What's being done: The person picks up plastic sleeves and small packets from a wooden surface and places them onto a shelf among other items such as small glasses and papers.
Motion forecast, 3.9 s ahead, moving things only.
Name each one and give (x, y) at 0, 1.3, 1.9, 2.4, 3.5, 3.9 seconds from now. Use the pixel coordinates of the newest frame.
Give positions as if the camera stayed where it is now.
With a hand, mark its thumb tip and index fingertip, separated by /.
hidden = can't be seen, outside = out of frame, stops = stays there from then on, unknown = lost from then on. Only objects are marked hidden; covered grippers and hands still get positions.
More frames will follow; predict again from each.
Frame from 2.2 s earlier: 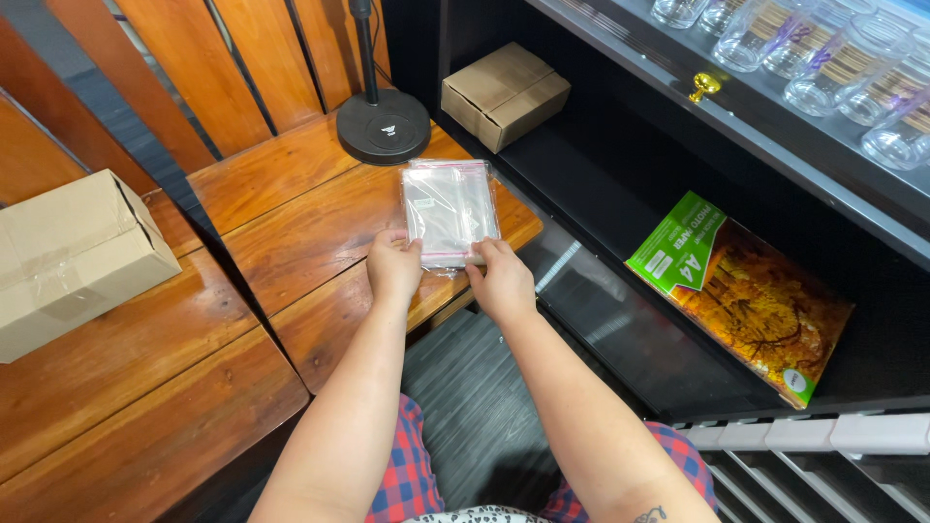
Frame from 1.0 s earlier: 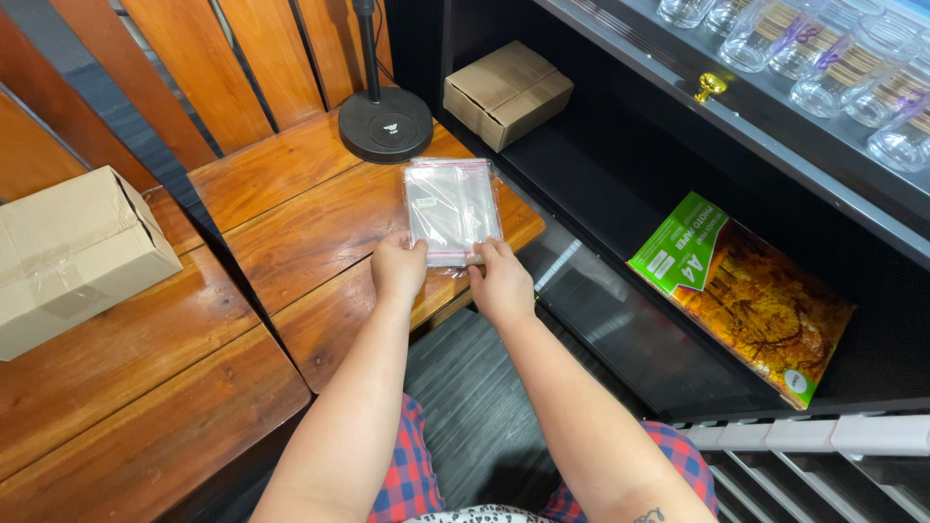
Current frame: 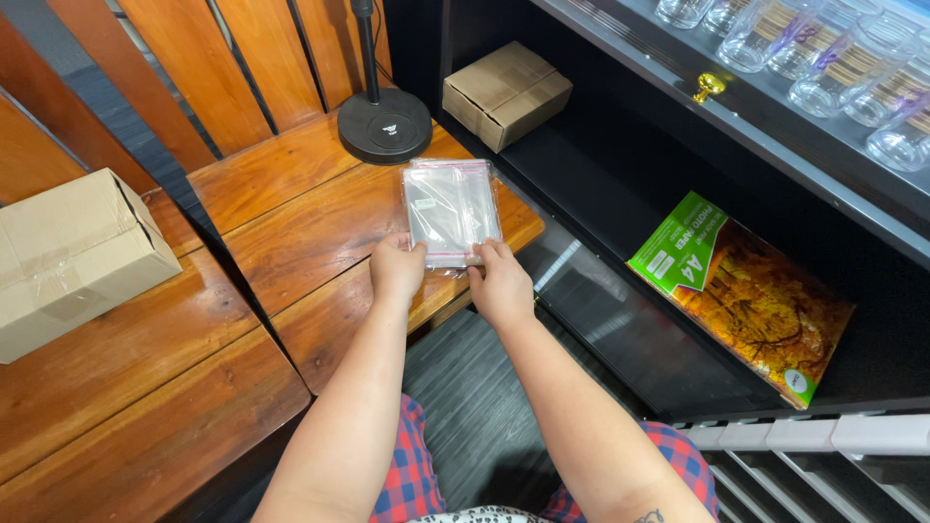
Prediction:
pack of clear plastic sleeves: (452, 215) (462, 191) (586, 146) outside outside outside
left hand: (427, 246)/(417, 239) (442, 224)/(428, 210) (556, 211)/(546, 178) outside outside outside
right hand: (471, 270)/(475, 250) (496, 233)/(495, 230) (630, 217)/(635, 205) outside outside outside

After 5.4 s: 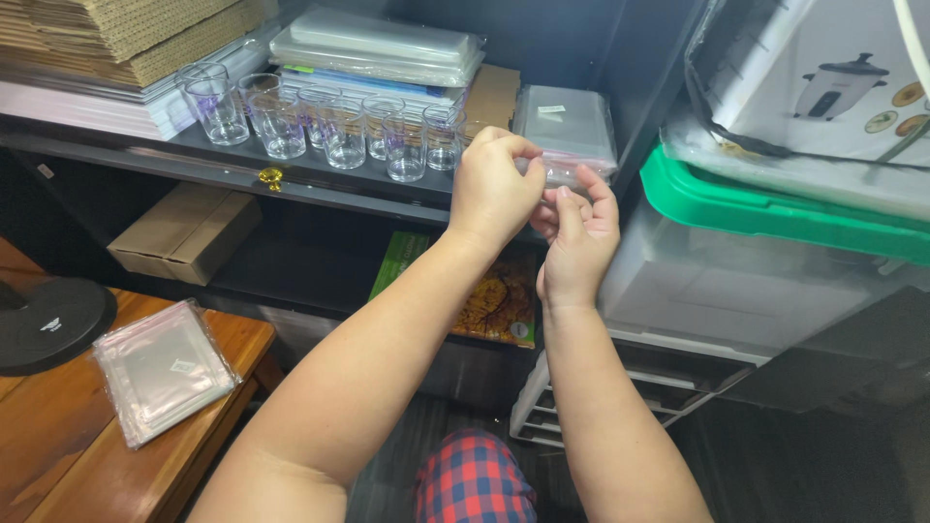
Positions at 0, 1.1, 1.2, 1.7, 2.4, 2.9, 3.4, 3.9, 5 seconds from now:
pack of clear plastic sleeves: (564, 131) (507, 147) stops
pack of clear plastic sleeves: (166, 373) (166, 373) (166, 373) (170, 368) (171, 369) (169, 373) (172, 377) (178, 368) (324, 113)
left hand: (534, 165)/(540, 158) (174, 413)/(175, 407) (147, 422)/(145, 415) (124, 438)/(96, 431) (129, 438)/(104, 429) (109, 438)/(111, 435) (105, 433)/(100, 437) (115, 432)/(111, 429) (236, 205)/(232, 179)
right hand: (564, 189)/(580, 172) (274, 319)/(273, 311) (251, 333)/(250, 325) (189, 396)/(195, 379) (165, 407)/(184, 388) (180, 401)/(187, 396) (167, 408)/(180, 403) (170, 406)/(177, 401) (344, 189)/(354, 178)

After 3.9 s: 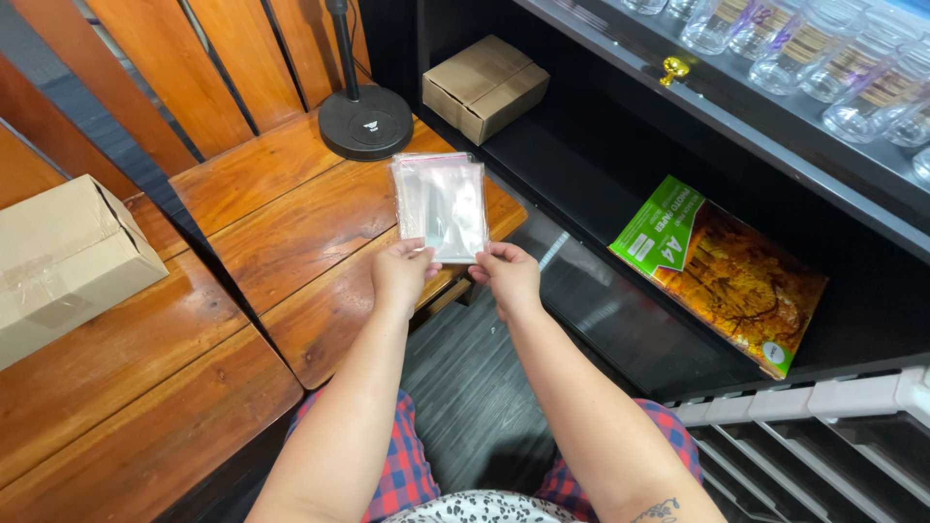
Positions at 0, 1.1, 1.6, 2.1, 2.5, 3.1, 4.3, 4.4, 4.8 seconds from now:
pack of clear plastic sleeves: (448, 212) (903, 4) outside outside outside outside hidden hidden hidden
left hand: (430, 249)/(421, 243) (857, 105)/(847, 69) outside outside outside outside (407, 250)/(401, 246) stops
right hand: (479, 251)/(482, 249) outside outside outside outside outside (526, 239)/(524, 228) (507, 239)/(506, 229) (482, 248)/(485, 239)

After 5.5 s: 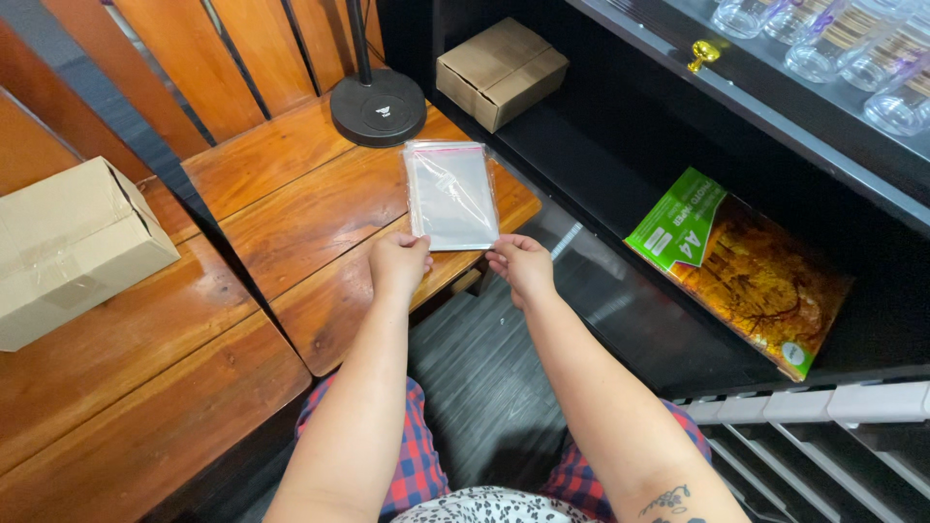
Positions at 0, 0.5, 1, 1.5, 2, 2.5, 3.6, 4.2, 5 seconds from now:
wide pack of clear plastic sleeves: (452, 196) (452, 197) (455, 196) (460, 198) (496, 154) (717, 74) outside outside outside
left hand: (427, 241)/(422, 245) (429, 237)/(419, 242) (431, 235)/(416, 229) (439, 242)/(423, 232) (482, 244)/(461, 214) (722, 216)/(699, 154) outside outside (876, 214)/(873, 192)
right hand: (496, 244)/(498, 239) (496, 238)/(500, 238) (498, 231)/(505, 232) (508, 237)/(510, 231) (572, 233)/(578, 216) (863, 225)/(881, 203) outside outside outside

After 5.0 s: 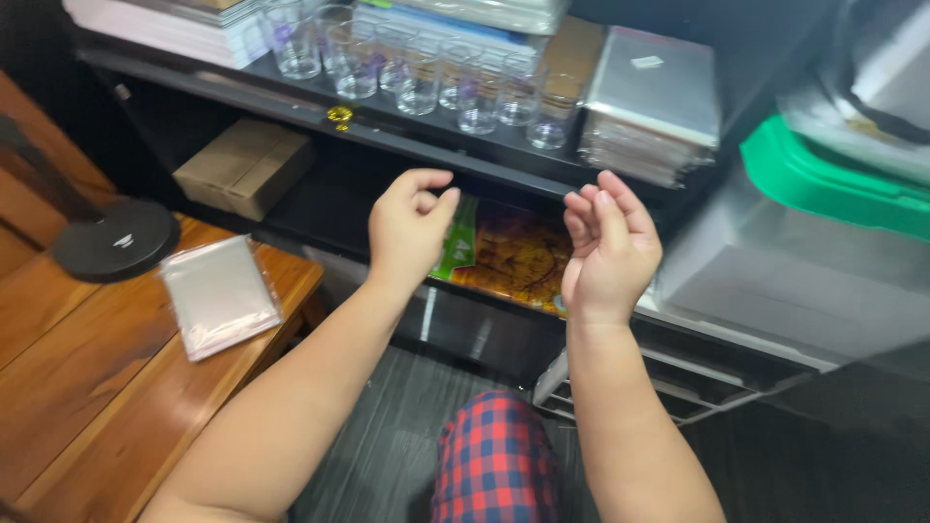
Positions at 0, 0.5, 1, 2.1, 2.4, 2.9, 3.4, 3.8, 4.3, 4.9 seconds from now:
wide pack of clear plastic sleeves: (221, 296) (221, 296) (229, 289) (236, 287) stops
left hand: (451, 195)/(446, 181) (164, 306)/(152, 302) (177, 353)/(173, 342) (180, 338)/(175, 341) (184, 338)/(177, 340) (185, 338)/(180, 336) (185, 340)/(180, 336) (183, 340)/(178, 336) (183, 340)/(178, 335) (191, 338)/(186, 325)
right hand: (603, 195)/(609, 175) (369, 253)/(366, 239) (262, 315)/(270, 302) (253, 312)/(260, 310) (253, 313)/(261, 309) stops

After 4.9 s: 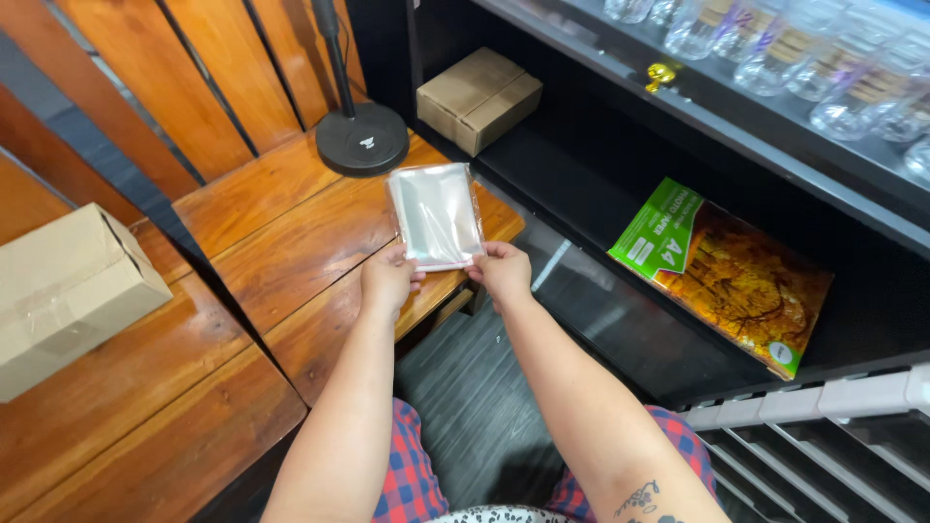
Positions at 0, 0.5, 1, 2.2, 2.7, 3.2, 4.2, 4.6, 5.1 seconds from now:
wide pack of clear plastic sleeves: (437, 216) (465, 190) (747, 90) outside outside outside outside hidden hidden
left hand: (414, 260)/(409, 246) (435, 260)/(426, 238) (652, 186)/(651, 148) outside outside outside (499, 259)/(489, 251) (403, 261)/(395, 256) (404, 254)/(397, 248)
right hand: (475, 253)/(478, 247) (515, 247)/(518, 235) (789, 210)/(810, 193) outside outside outside (718, 241)/(725, 229) (540, 256)/(539, 250) (473, 244)/(473, 237)

